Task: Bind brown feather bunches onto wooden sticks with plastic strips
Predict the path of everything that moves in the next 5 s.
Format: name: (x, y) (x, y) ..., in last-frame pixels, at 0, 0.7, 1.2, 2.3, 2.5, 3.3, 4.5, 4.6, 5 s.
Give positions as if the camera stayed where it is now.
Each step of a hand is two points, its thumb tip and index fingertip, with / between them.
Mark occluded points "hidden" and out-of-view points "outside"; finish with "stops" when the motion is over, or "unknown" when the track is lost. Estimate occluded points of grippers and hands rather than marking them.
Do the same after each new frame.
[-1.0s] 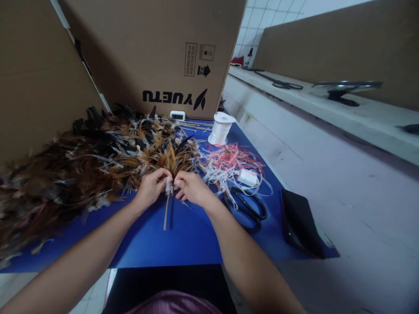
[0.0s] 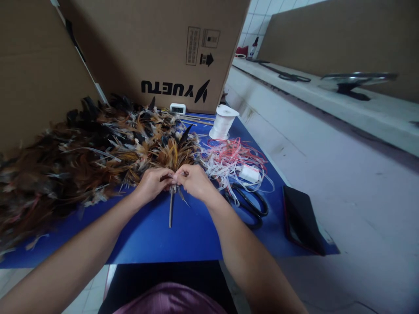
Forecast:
right hand: (176, 176)/(174, 180) (207, 176)/(204, 175) (176, 172)/(173, 176) (173, 177)/(176, 180) (171, 179)/(174, 182) (178, 175)/(176, 173) (176, 175)/(171, 174) (176, 175)/(173, 175) (178, 175)/(175, 175)

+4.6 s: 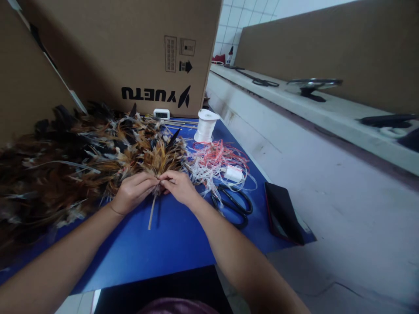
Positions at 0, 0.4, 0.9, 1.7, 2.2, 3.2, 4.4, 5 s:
brown and black feather duster on a wooden stick: (160, 160) (161, 159) (162, 161) (161, 161) (160, 160) (162, 163) (159, 154) (124, 127)
left hand: (155, 186)/(160, 185) (155, 183)/(158, 183) (153, 179)/(153, 180) (150, 178)/(148, 179) (151, 175)/(147, 177) (156, 178)/(154, 176) (153, 175)/(150, 182) (139, 167)/(138, 175)
right hand: (161, 183)/(157, 182) (163, 183)/(160, 183) (166, 182)/(164, 182) (169, 183)/(168, 183) (168, 179)/(168, 180) (168, 184)/(167, 184) (180, 166)/(179, 162) (151, 183)/(154, 170)

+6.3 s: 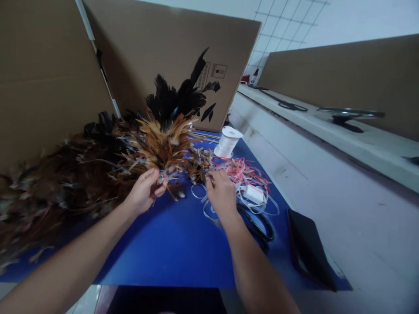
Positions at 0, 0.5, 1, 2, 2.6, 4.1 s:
brown and black feather duster on a wooden stick: (168, 138) (169, 145) (166, 147) (174, 137) (180, 142) (83, 84)
left hand: (162, 169)/(157, 180) (165, 171)/(163, 181) (162, 172)/(169, 178) (174, 162)/(182, 166) (180, 164)/(185, 170) (106, 137)/(127, 140)
right hand: (209, 177)/(206, 174) (206, 179)/(203, 179) (202, 181)/(199, 179) (177, 229)/(177, 231) (177, 262)/(176, 257) (128, 221)/(124, 220)

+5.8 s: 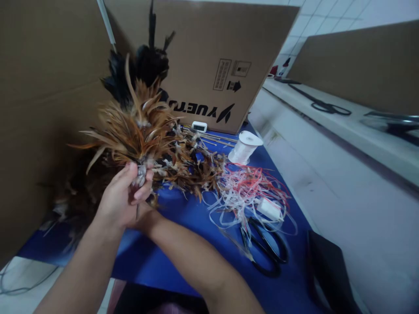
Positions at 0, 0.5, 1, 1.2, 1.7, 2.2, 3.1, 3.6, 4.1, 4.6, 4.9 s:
brown and black feather duster on a wooden stick: (137, 124) (162, 134) (165, 131) (132, 117) (120, 118) (158, 134) (173, 143) (173, 144) (172, 144) (172, 144) (168, 142)
small brown feather bunch with white tie: hidden hidden hidden hidden hidden hidden (175, 202) (181, 203) (179, 206) (181, 215) (201, 239)
left hand: (139, 163)/(150, 168) (161, 159)/(168, 163) (170, 165)/(166, 171) (154, 164)/(149, 171) (144, 164)/(141, 171) (162, 168)/(158, 175) (172, 171)/(170, 177) stops

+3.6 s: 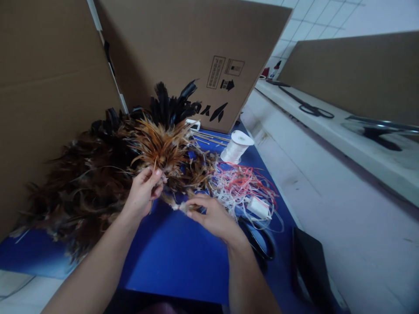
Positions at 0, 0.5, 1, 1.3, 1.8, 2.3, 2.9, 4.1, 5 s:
brown and black feather duster on a wooden stick: (164, 142) (163, 142) (162, 142) (158, 140) (162, 144) (179, 153) (187, 153) (187, 153) (164, 138)
small brown feather bunch with white tie: (172, 203) (171, 206) (172, 216) (191, 241) (184, 226) stops
left hand: (164, 171)/(162, 176) (163, 170)/(161, 176) (164, 171)/(160, 176) (161, 170)/(159, 176) (163, 170)/(160, 177) (173, 176)/(170, 186) (179, 183)/(179, 190) (180, 186)/(181, 190) (165, 172)/(164, 180)
right hand: (190, 209)/(184, 206) (184, 212)/(182, 212) (186, 217)/(183, 216) (183, 214)/(184, 212) (185, 206)/(184, 205) (188, 187)/(173, 187) (183, 182)/(174, 183) (182, 180)/(181, 184) (194, 173)/(192, 172)

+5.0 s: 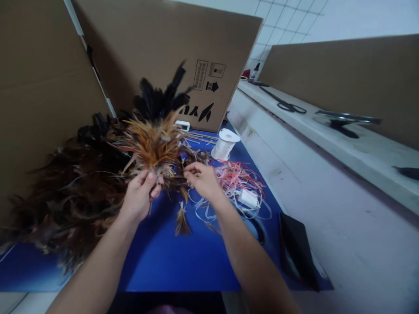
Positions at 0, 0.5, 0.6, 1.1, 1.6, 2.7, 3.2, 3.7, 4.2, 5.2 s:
brown and black feather duster on a wooden stick: (155, 140) (128, 133) (128, 133) (135, 139) (158, 146) (166, 149) (155, 145) (172, 152) (179, 150) (177, 148)
small brown feather bunch with white tie: (182, 221) (182, 221) (182, 221) (182, 221) (182, 221) (182, 221) (181, 224) (185, 207) (177, 191) hidden
small golden-brown feather bunch: hidden hidden (165, 169) (186, 158) (177, 171) (180, 171) hidden hidden hidden hidden
left hand: (158, 172)/(157, 179) (141, 163)/(142, 173) (141, 163)/(143, 171) (146, 166)/(149, 174) (160, 172)/(163, 181) (165, 176)/(166, 185) (159, 173)/(159, 181) (167, 178)/(168, 185) (173, 185)/(176, 185) (172, 185)/(173, 187)
right hand: (186, 171)/(184, 171) (169, 172)/(162, 172) (167, 175)/(161, 176) (176, 161)/(177, 163) (163, 176)/(165, 177) (172, 178)/(174, 174) (180, 211)/(184, 212) (184, 206)/(180, 210) (174, 181)/(172, 182) (167, 179)/(165, 179)

